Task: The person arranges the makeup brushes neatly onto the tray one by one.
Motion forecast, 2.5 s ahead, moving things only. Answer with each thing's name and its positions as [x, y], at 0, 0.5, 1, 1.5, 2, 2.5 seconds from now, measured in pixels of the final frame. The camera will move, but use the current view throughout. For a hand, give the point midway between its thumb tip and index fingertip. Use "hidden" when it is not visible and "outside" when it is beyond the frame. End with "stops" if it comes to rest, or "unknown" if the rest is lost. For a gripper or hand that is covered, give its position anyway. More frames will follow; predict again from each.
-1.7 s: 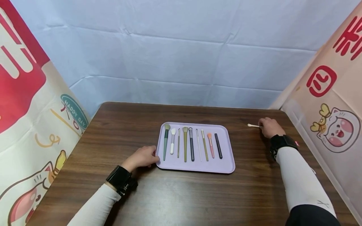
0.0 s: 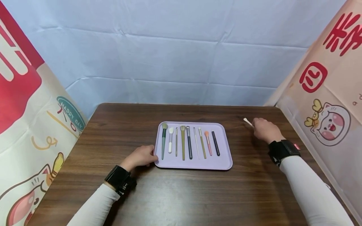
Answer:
small cream-colored makeup brush: [251, 124] [244, 131] [233, 136] [222, 138] stops
right hand: [259, 129] [251, 136] [238, 140] [228, 142] [226, 144] [226, 145]

